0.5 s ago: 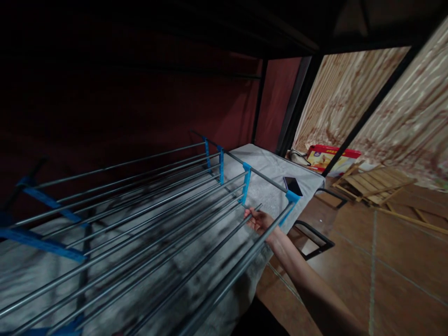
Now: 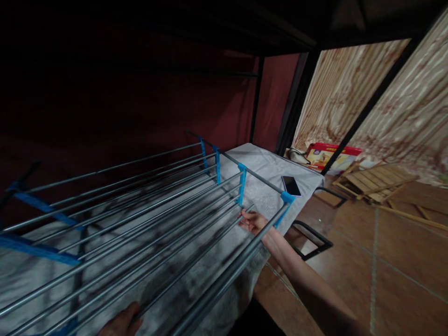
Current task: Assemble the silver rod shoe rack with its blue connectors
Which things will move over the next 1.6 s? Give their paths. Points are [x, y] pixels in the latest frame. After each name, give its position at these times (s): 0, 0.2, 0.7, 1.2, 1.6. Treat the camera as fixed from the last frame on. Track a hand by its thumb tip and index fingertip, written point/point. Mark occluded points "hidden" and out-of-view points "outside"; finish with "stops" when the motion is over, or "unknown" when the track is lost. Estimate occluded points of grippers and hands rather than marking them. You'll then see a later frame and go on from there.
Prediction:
silver metal rod: [171, 283] [174, 278] [191, 265] [194, 264] [196, 262]
right hand: [242, 214]/[245, 212] [242, 217]/[245, 212] [247, 220]/[249, 218] [246, 217]/[251, 213] [251, 218]/[254, 212]

